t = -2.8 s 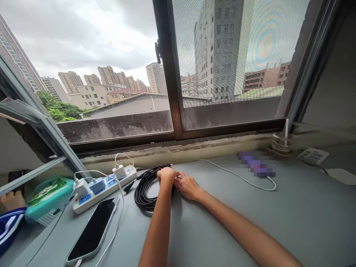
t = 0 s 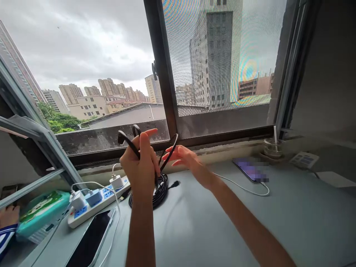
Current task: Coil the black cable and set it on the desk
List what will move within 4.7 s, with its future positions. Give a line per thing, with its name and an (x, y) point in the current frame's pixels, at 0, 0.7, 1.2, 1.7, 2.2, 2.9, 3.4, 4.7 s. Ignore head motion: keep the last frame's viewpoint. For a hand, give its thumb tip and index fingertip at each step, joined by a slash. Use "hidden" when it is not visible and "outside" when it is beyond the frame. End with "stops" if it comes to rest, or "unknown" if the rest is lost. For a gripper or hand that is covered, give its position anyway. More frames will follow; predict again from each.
short black cable: (147, 152) (182, 153) (190, 153) (178, 167) (196, 168) (200, 163) (187, 157) (189, 145)
left hand: (147, 131)/(157, 131) (90, 146)/(115, 141) (113, 140)/(123, 138) (179, 143)/(182, 144) (181, 143)/(187, 164) (188, 150)/(193, 154) (166, 141)/(162, 158) (195, 149)/(199, 153)
right hand: (178, 147)/(167, 153) (270, 113)/(261, 113) (244, 131)/(237, 108) (183, 193)/(178, 143) (195, 157)/(191, 145) (196, 150)/(193, 145) (189, 148)/(189, 139) (193, 142)/(191, 134)

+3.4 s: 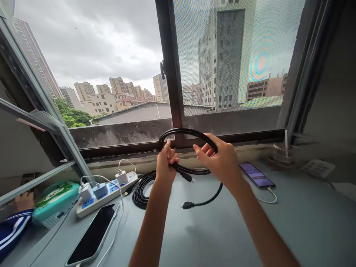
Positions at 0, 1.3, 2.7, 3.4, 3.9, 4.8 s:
short black cable: (191, 157) (194, 145) (199, 155) (206, 155) (204, 157) (199, 158)
left hand: (171, 139)/(166, 157) (200, 149)/(203, 154) (179, 140)/(176, 157) (188, 138)/(191, 134) (186, 139)/(192, 146) (195, 142)/(186, 150)
right hand: (194, 148)/(195, 139) (199, 142)/(197, 134) (203, 141)/(200, 132) (212, 136)/(206, 132) (211, 137)/(205, 133) (202, 138)/(205, 129)

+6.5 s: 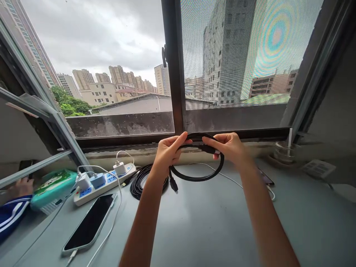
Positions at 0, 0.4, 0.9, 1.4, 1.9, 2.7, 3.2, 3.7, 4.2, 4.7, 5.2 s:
short black cable: (196, 157) (201, 159) (203, 160) (207, 160) (206, 157) (203, 149) (198, 151) (193, 155) (194, 173) (194, 178) (192, 178)
left hand: (187, 132)/(191, 144) (188, 132)/(191, 147) (192, 133)/(189, 148) (197, 134)/(186, 153) (191, 135)/(185, 154) (191, 135)/(180, 155) (176, 130)/(173, 150) (181, 135)/(181, 147) (188, 167)/(185, 168) (186, 167)/(183, 168) (165, 154)/(162, 154)
right hand: (202, 141)/(210, 150) (207, 132)/(207, 151) (200, 141)/(201, 134) (201, 137)/(206, 131) (205, 133)/(211, 128) (214, 126)/(223, 126) (204, 136)/(219, 135) (203, 146)/(200, 137) (199, 165)/(200, 164) (201, 167)/(202, 164) (201, 159)/(203, 159)

